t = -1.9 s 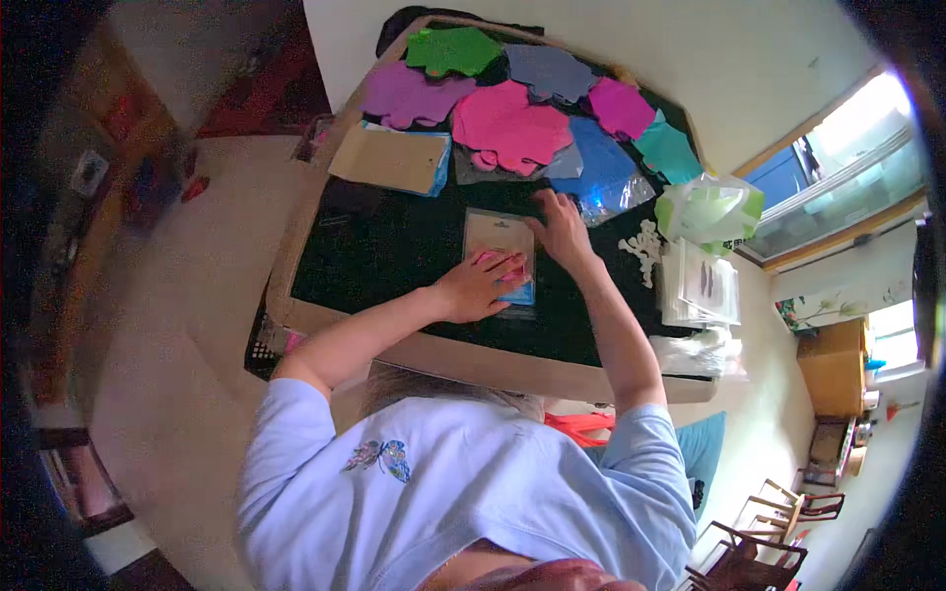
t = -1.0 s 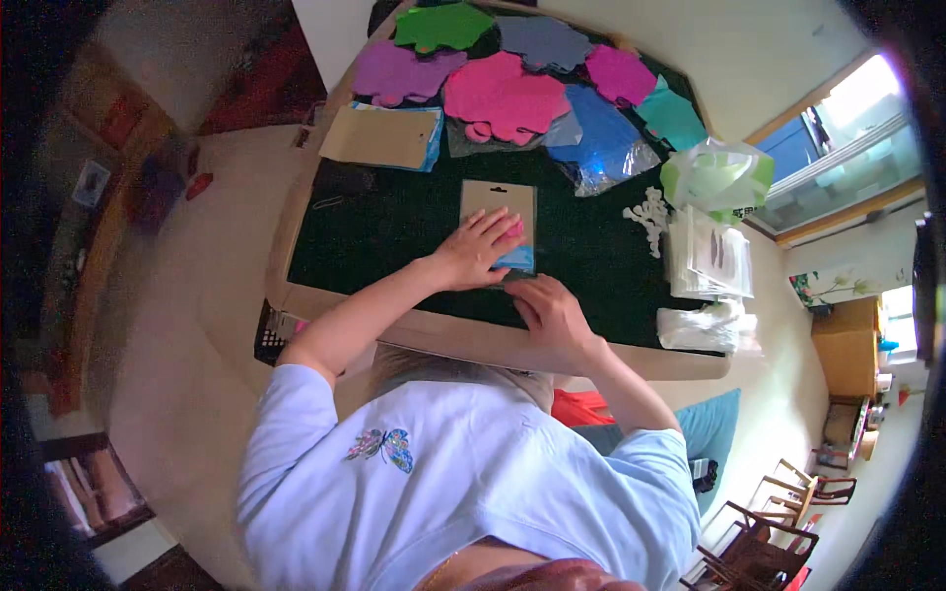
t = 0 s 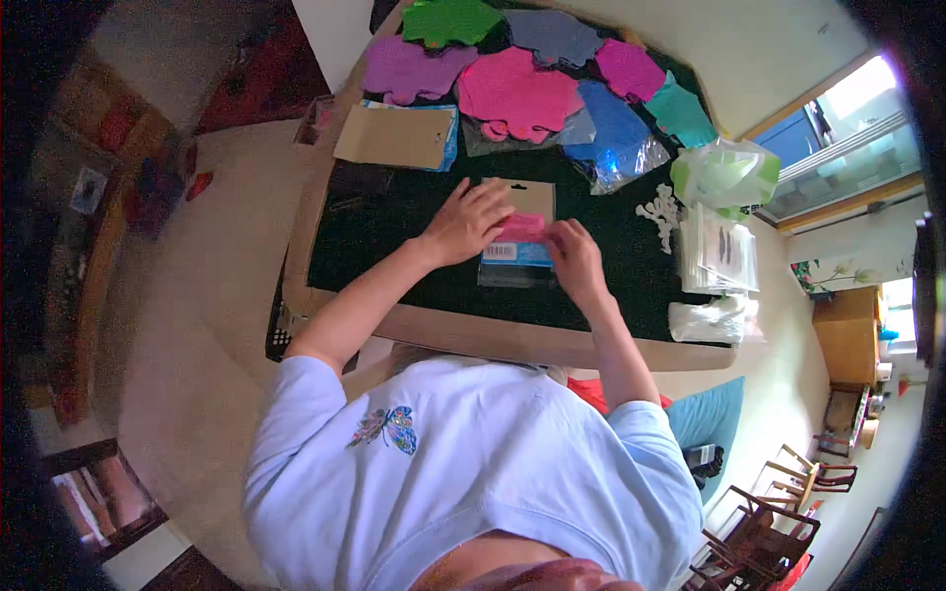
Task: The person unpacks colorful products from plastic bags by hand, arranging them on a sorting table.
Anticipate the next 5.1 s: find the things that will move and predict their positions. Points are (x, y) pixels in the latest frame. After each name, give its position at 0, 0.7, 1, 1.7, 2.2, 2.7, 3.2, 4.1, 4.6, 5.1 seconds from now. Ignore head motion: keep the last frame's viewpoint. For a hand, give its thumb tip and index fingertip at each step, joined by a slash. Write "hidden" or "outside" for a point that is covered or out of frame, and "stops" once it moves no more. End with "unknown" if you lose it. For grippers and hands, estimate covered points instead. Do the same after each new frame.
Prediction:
left hand: (500, 230)/(513, 208) (507, 234)/(529, 219) (511, 244)/(532, 219) (492, 240)/(509, 228) (495, 246)/(511, 227) (494, 252)/(511, 226) (522, 272)/(540, 246) (522, 265)/(534, 250) (518, 271)/(531, 256) (527, 264)/(538, 251)
right hand: (548, 243)/(549, 231) (526, 280)/(512, 250) (540, 280)/(531, 249) (527, 295)/(509, 258) (508, 288)/(509, 255) (543, 297)/(544, 263) (537, 303)/(531, 273) (579, 213)/(575, 200) (693, 176)/(694, 177) (723, 159)/(724, 158)

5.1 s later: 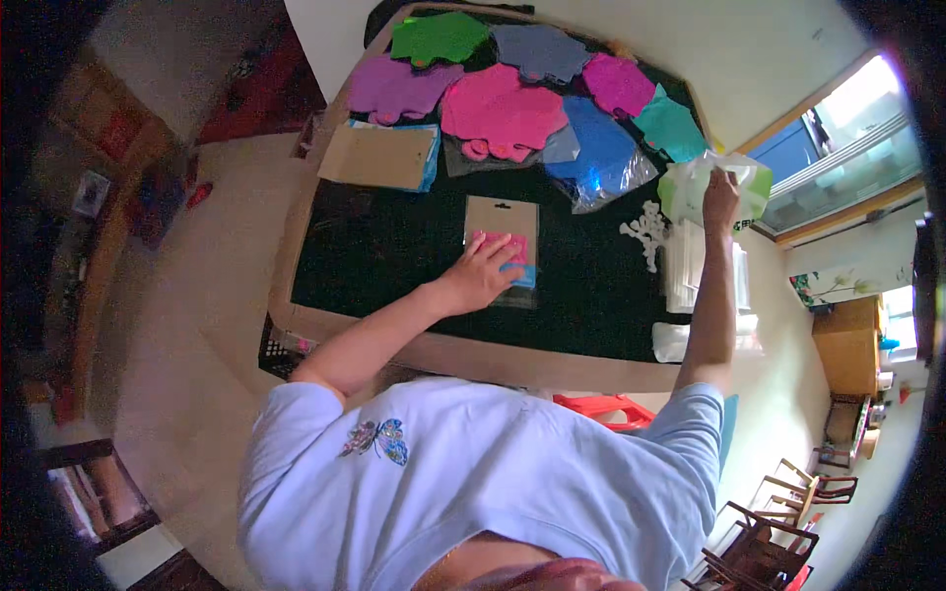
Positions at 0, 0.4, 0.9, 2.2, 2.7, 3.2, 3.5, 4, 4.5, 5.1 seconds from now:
clear retail packet with cardboard insert and folded pink balloon: (501, 245) (498, 248) (499, 246) (499, 244) (498, 244) (498, 240) (491, 212) (503, 212) (502, 208) (527, 203)
thin clear adhesive backing strip: hidden (543, 273) (515, 317) hidden hidden hidden hidden hidden hidden hidden
left hand: (506, 285)/(517, 272) (504, 284)/(516, 271) (506, 279)/(519, 258) (509, 279)/(520, 259) (510, 284)/(522, 259) (506, 278)/(521, 250) (516, 276)/(519, 263) (524, 281)/(524, 275) (529, 275)/(532, 264) (295, 169)/(296, 164)
right hand: (711, 172)/(711, 171) (546, 320)/(541, 300) (513, 369)/(506, 345) (557, 292)/(559, 287) (544, 283)/(550, 280) (526, 259)/(535, 254) (526, 243)/(525, 246) (532, 244)/(532, 246) (530, 243)/(530, 247) (552, 240)/(552, 242)

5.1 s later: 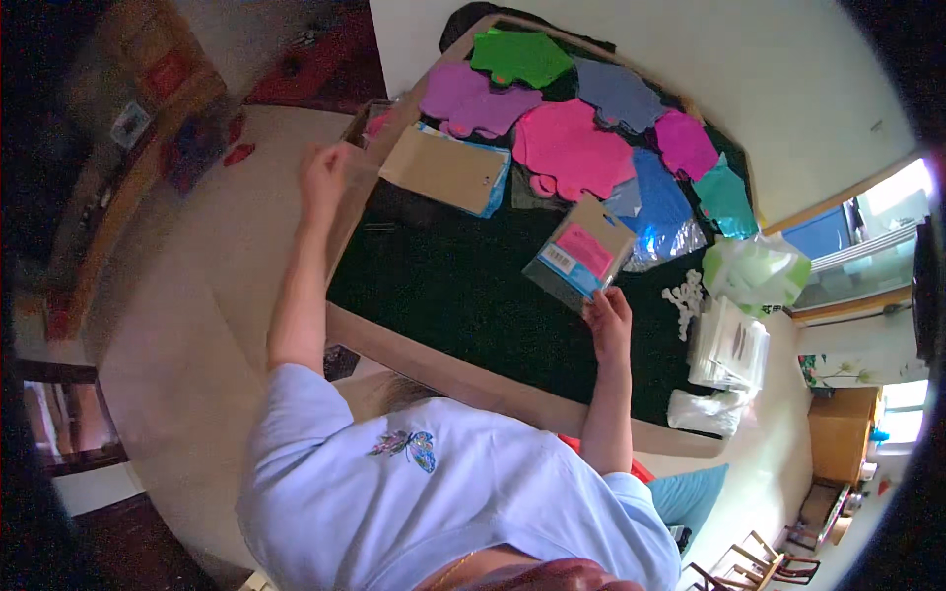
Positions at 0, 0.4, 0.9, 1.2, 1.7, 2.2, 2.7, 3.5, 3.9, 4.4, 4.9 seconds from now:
clear retail packet with cardboard insert and folded pink balloon: (582, 251) (583, 250) (578, 253) (574, 253) (568, 249) (548, 273) stops
thin clear adhesive backing strip: (359, 167) (371, 137) (385, 104) (370, 97) (375, 107) hidden hidden hidden hidden hidden hidden
left hand: (358, 160)/(360, 154) (351, 129)/(350, 130) (371, 103)/(371, 81) (358, 117)/(357, 106) (363, 111)/(356, 105) (523, 319)/(529, 311) (525, 331)/(528, 325) (493, 327)/(511, 315) (493, 329)/(510, 316) (506, 314)/(510, 308) (509, 307)/(507, 304)
right hand: (598, 292)/(598, 294) (601, 292)/(601, 296) (596, 294)/(596, 296) (593, 289)/(592, 292) (588, 288)/(589, 291) (583, 305)/(580, 301) (578, 345)/(574, 330) (573, 346)/(573, 338) (572, 347)/(572, 339) (575, 339)/(579, 337) (578, 321)/(582, 321)

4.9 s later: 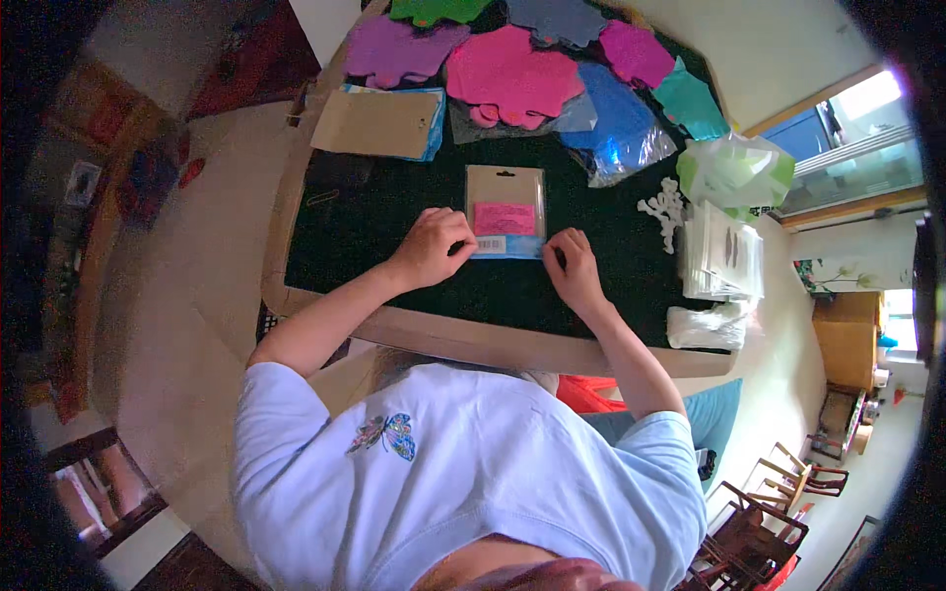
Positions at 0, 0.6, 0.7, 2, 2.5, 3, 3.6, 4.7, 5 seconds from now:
clear retail packet with cardboard insert and folded pink balloon: (506, 213) (505, 207) (505, 206) (522, 178) (369, 197) (252, 335) hidden hidden hidden
left hand: (471, 249)/(468, 246) (461, 239)/(452, 218) (462, 238)/(454, 215) (504, 221)/(511, 222) (338, 270)/(358, 260) (250, 367)/(254, 356) (233, 237)/(236, 231) (488, 109)/(494, 105) (478, 102)/(480, 99)
right hand: (550, 250)/(555, 248) (545, 240)/(555, 227) (545, 241)/(554, 228) (560, 214)/(559, 192) (499, 241)/(478, 225) (513, 215)/(503, 203) (486, 184)/(475, 175) (519, 120)/(511, 94) (515, 110)/(514, 102)

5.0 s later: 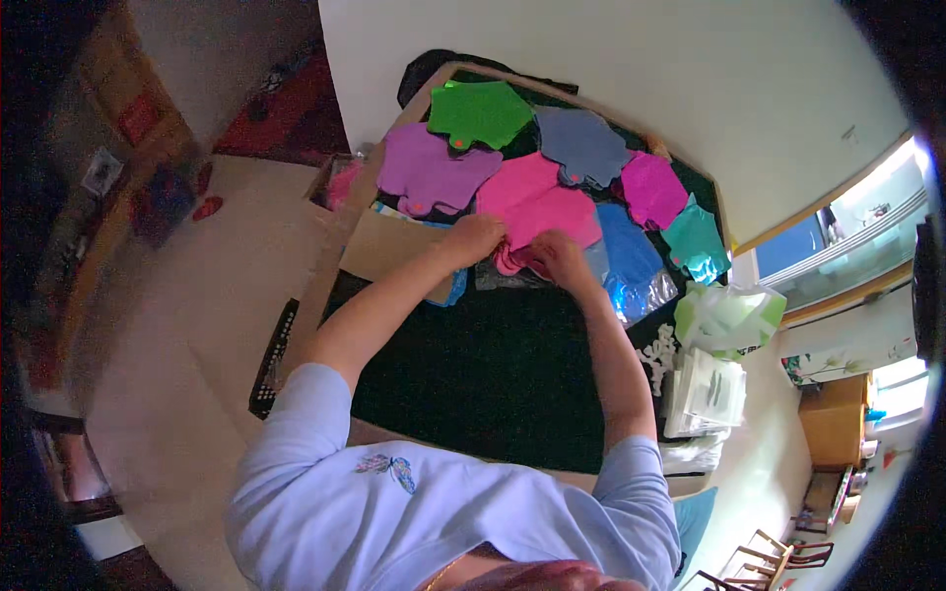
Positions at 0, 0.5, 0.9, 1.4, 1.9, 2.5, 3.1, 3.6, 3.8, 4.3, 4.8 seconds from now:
flat pink star foil balloon: (537, 204) (541, 226) (641, 186) (518, 367) stops
clear plastic bag of blue foil balloons: (630, 263) (630, 263) (630, 263) (630, 263) (630, 263) (629, 260) (676, 235) (622, 237) (586, 276) (547, 332) (565, 353)
left hand: (501, 239)/(502, 235) (517, 249)/(521, 238) (502, 238)/(511, 221) (503, 396)/(528, 368) (497, 403)/(521, 377) (536, 273)/(544, 237) (535, 273)/(539, 236) (523, 267)/(525, 240) (503, 283)/(500, 251) (456, 269)/(470, 207) (529, 274)/(534, 259)
right hand: (534, 252)/(534, 243) (562, 210)/(558, 207) (635, 257)/(632, 240) (529, 405)/(520, 380) (583, 328)/(598, 298) (605, 294)/(611, 271) (732, 225)/(733, 219) (676, 327)/(672, 309) (670, 358)/(657, 320) (638, 373)/(636, 353) (716, 351)/(680, 300)

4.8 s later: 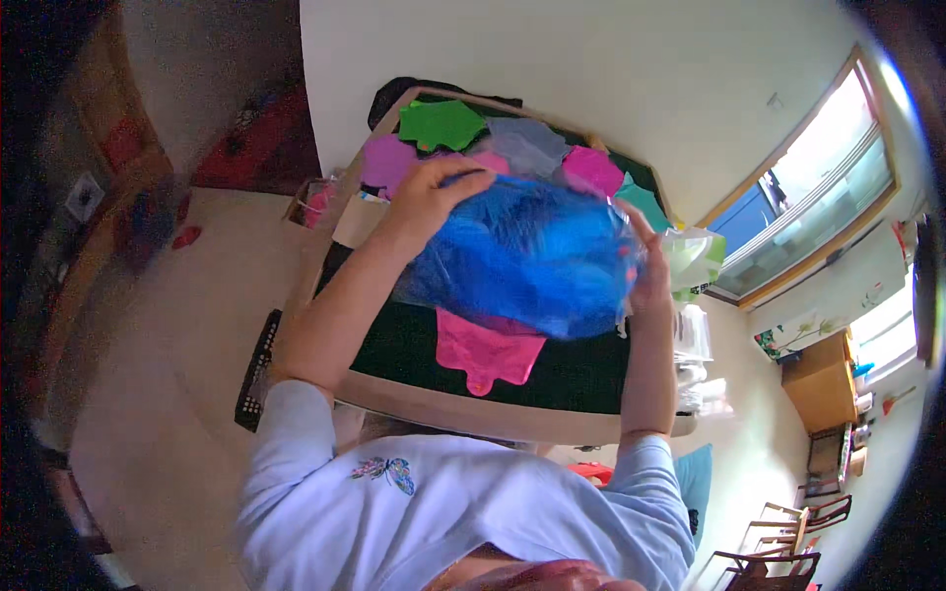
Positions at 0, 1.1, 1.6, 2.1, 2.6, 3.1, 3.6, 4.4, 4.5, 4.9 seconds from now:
clear plastic bag of blue foil balloons: (525, 256) (503, 271) (484, 185) (532, 236) (516, 284) (516, 324) (501, 313) (484, 292) (484, 290) (484, 301)
left hand: (487, 180)/(490, 179) (527, 187)/(515, 214) (481, 107)/(480, 129) (371, 93)/(360, 131) (433, 269)/(429, 280) (324, 285)/(326, 314) (407, 295)/(414, 279) (419, 341)/(417, 294) (427, 344)/(427, 291) (439, 357)/(435, 307)
right hand: (646, 236)/(610, 213) (566, 221)/(552, 220) (520, 353)/(573, 238) (606, 254)/(611, 235) (560, 352)/(566, 333) (559, 382)/(571, 359) (578, 365)/(589, 341) (549, 370)/(549, 358) (546, 370)/(547, 358) (538, 368)/(537, 351)

